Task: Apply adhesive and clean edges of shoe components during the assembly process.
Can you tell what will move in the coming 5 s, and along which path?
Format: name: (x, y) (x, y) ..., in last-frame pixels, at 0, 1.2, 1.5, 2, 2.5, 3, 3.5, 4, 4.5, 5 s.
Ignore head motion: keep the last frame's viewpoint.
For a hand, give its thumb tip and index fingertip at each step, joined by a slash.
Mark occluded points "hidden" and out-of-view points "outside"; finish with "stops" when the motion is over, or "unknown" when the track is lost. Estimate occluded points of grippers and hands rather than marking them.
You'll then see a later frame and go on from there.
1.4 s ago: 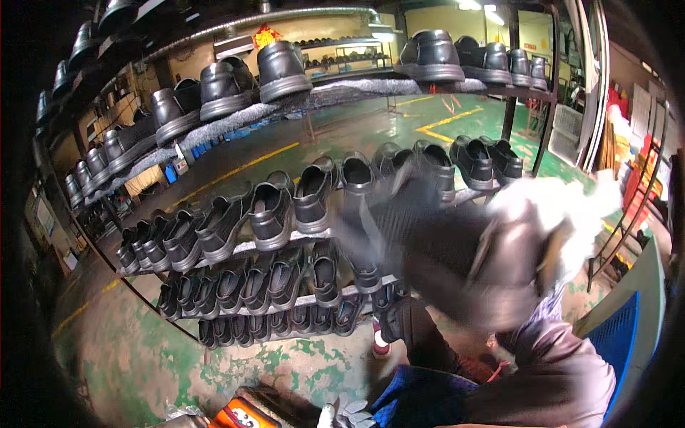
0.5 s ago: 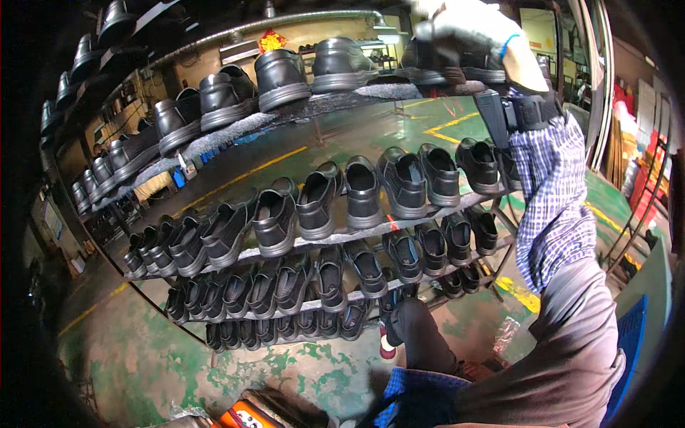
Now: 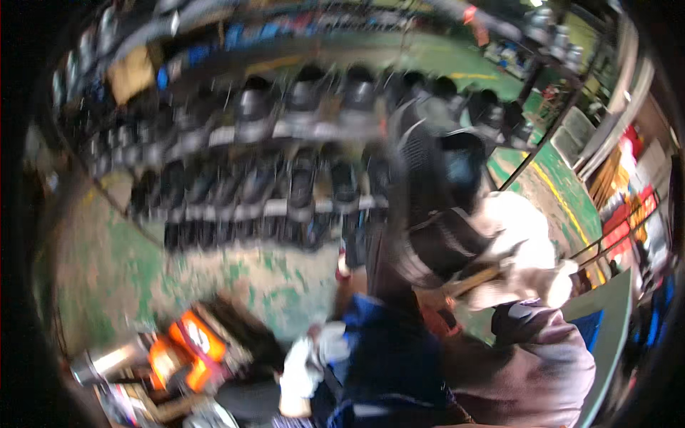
black slip-on shoe: (439, 198) (212, 331) (211, 346) (216, 354) (253, 341) (306, 362) (285, 353) (293, 359) (298, 388) (273, 419)
flat gray-brown rubber pad: (474, 280) (191, 271) (178, 294) (189, 294) (247, 271) (284, 300) (313, 385) (307, 386) (302, 388) (296, 415)
thin wooden stick: hidden (213, 292) (202, 309) (211, 296) (261, 288) (297, 310) hidden hidden hidden hidden
left hand: (297, 341)/(320, 323) (209, 376)/(211, 363) (212, 394)/(213, 379) (222, 384)/(231, 358) (234, 384)/(232, 365) (332, 400)/(276, 399) (340, 394)/(278, 398) (342, 400)/(278, 406) (321, 394)/(269, 411) outside
right hand: (447, 276)/(450, 250) (182, 259)/(180, 261) (170, 285)/(167, 285) (177, 287)/(176, 288) (239, 259)/(235, 264) (273, 284)/(275, 292) (304, 393)/(296, 392) (313, 386)/(309, 382) (292, 388)/(288, 390) (291, 414)/(273, 423)

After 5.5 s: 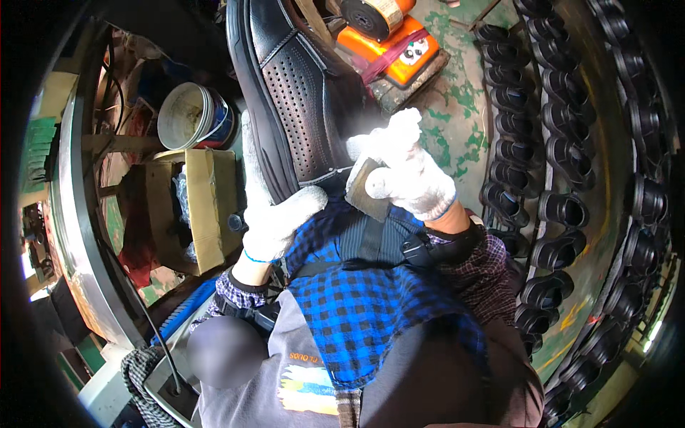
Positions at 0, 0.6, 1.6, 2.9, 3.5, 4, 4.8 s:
black slip-on shoe: (300, 102) (302, 96) (332, 141) (321, 176) (330, 205) (323, 203) (328, 179)
thin wooden stick: hidden hidden (369, 219) (389, 211) (327, 146) (293, 112) hidden
wooden swab stick with cloth tip: (271, 80) (271, 80) (271, 80) (271, 80) (271, 80) (261, 98) (334, 210)
left hand: (318, 192)/(267, 125) (323, 189)/(272, 119) (301, 159)/(301, 133) (283, 179)/(321, 176) (300, 209)/(318, 221) (299, 209)/(308, 215) (276, 188)/(309, 186)
right hand: (364, 186)/(354, 157) (364, 177)/(353, 149) (372, 185)/(372, 174) (349, 171)/(355, 168) (298, 71)/(299, 70) (271, 64)/(274, 67) (350, 233)/(353, 234)

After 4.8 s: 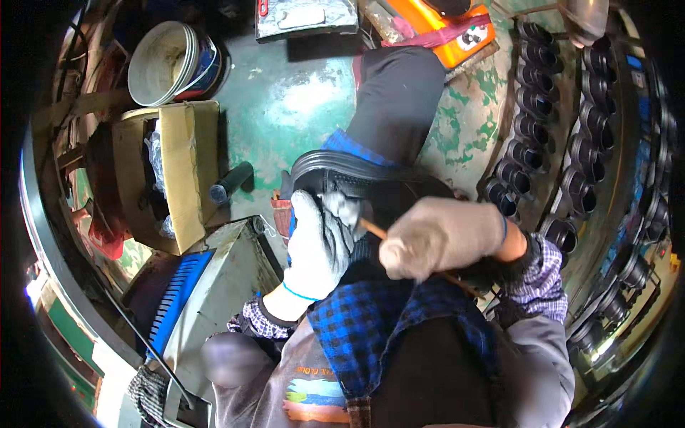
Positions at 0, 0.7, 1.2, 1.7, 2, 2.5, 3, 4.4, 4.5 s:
black slip-on shoe: (369, 187) (371, 185) (367, 181) (362, 182) (360, 185) (356, 192) (348, 184) (355, 172) (345, 170)
flat gray-brown rubber pad: hidden hidden hidden hidden hidden hidden (370, 206) (372, 231) (369, 214)
thin wooden stick: hidden hidden hidden (406, 131) (340, 47) (387, 89) (408, 195) hidden hidden
wooden swab stick with cloth tip: (375, 230) (368, 227) (365, 217) (380, 109) (293, 19) stops
left hand: (299, 189)/(343, 191) (299, 186)/(335, 182) (301, 193)/(331, 179) (290, 193)/(321, 191) (295, 178)/(337, 171) (304, 201)/(337, 196) (323, 183)/(356, 174) (364, 228)/(350, 186) (362, 228)/(352, 185)
right hand: (400, 271)/(400, 268) (386, 259)/(390, 253) (390, 257)/(391, 258) (355, 80)/(339, 75) (299, 3)/(299, 2) (341, 60)/(328, 42) (379, 199)/(384, 176) (379, 194)/(385, 179) (375, 182)/(386, 168)

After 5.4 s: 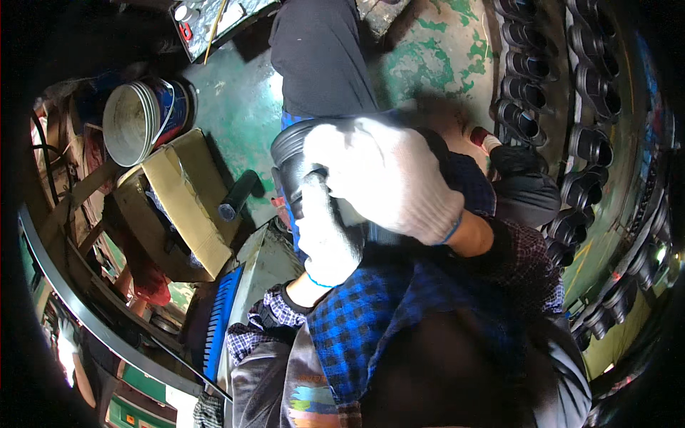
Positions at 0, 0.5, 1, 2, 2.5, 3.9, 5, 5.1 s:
black slip-on shoe: (300, 152) (301, 155) (330, 159) (329, 151) (330, 149) (317, 148) (342, 106) (342, 105)
flat gray-brown rubber pad: (349, 210) (342, 192) (375, 186) (374, 235) (380, 213) (369, 190) (381, 159) (384, 171)
left hand: (350, 197)/(315, 163) (342, 206)/(310, 178) (341, 201)/(303, 177) (340, 202)/(300, 169) (339, 204)/(306, 171) (325, 184)/(320, 158) (366, 174)/(341, 120) (367, 176)/(344, 119)
right hand: (331, 163)/(341, 146) (340, 162)/(337, 139) (357, 146)/(360, 146) (348, 189)/(349, 168) (357, 191)/(361, 177) (359, 166)/(364, 151) (381, 113)/(391, 88) (380, 122)/(389, 94)

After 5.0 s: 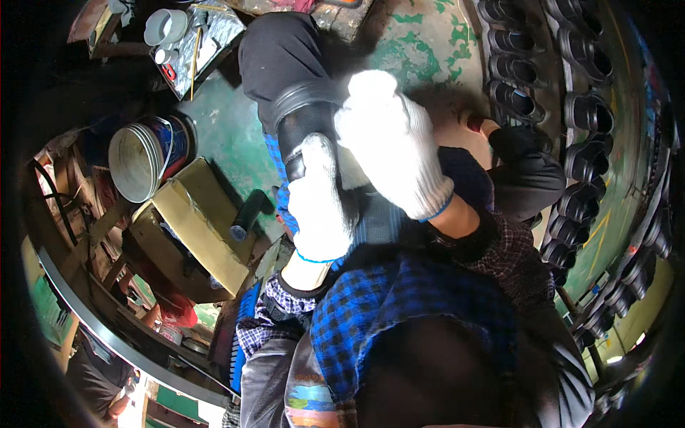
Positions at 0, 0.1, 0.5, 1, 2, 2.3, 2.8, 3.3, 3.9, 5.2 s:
black slip-on shoe: (316, 123) (315, 122) (318, 128) (315, 129) (330, 126) (306, 130) (306, 140) (300, 162) (337, 194) (305, 135)
flat gray-brown rubber pad: (352, 168) (354, 179) (351, 192) (351, 196) (352, 177) (353, 170) (367, 208) (331, 115) hidden (419, 251)
wooden swab stick with cloth tip: (196, 62) (196, 62) (196, 62) (196, 62) (196, 62) (196, 62) (196, 62) (196, 62) (192, 73) (376, 177)
left hand: (351, 182)/(315, 137) (352, 184)/(316, 136) (354, 183)/(319, 144) (346, 191)/(319, 151) (334, 182)/(307, 145) (317, 177)/(310, 146) (263, 169)/(291, 153) (305, 199)/(276, 176) (324, 222)/(330, 214) (322, 160)/(307, 141)
right hand: (346, 125)/(351, 99) (344, 134)/(348, 106) (349, 146)/(350, 126) (342, 166)/(349, 144) (339, 182)/(338, 165) (334, 121)/(346, 96) (345, 176)/(348, 160) (296, 79)/(286, 76) (186, 61)/(191, 55) (385, 207)/(382, 179)

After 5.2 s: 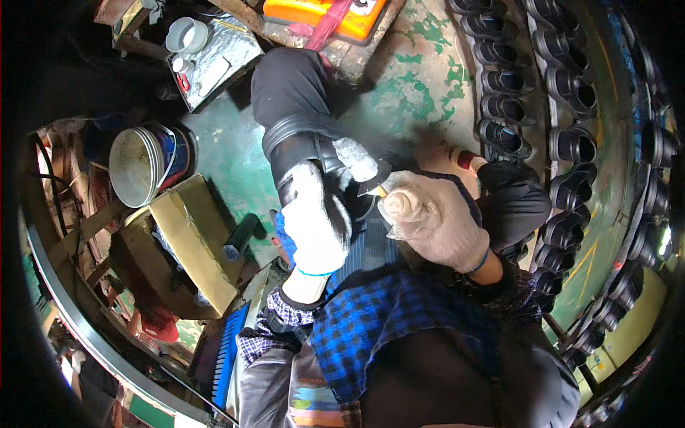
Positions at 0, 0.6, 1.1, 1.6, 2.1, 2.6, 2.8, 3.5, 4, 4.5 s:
flat gray-brown rubber pad: (412, 251) (380, 228) (395, 235) (393, 243) (391, 227) (391, 239) (394, 234) (407, 214) hidden hidden
wooden swab stick with cloth tip: (377, 190) (342, 156) (352, 167) (356, 173) (349, 150) (352, 170) (350, 174) (371, 144) (351, 179) (337, 164)
left hand: (329, 178)/(317, 161) (327, 174)/(330, 159) (328, 174)/(330, 160) (331, 182)/(323, 158) (336, 185)/(319, 161) (335, 194)/(324, 166) (335, 191)/(328, 165) (330, 192)/(321, 168) (332, 187)/(330, 166) (336, 196)/(334, 171)
right hand: (384, 214)/(382, 192) (364, 188)/(366, 177) (362, 190)/(356, 176) (354, 197)/(351, 177) (357, 187)/(357, 163) (359, 192)/(360, 178) (356, 189)/(358, 177) (379, 171)/(377, 153) (363, 190)/(367, 181) (351, 178)/(368, 181)

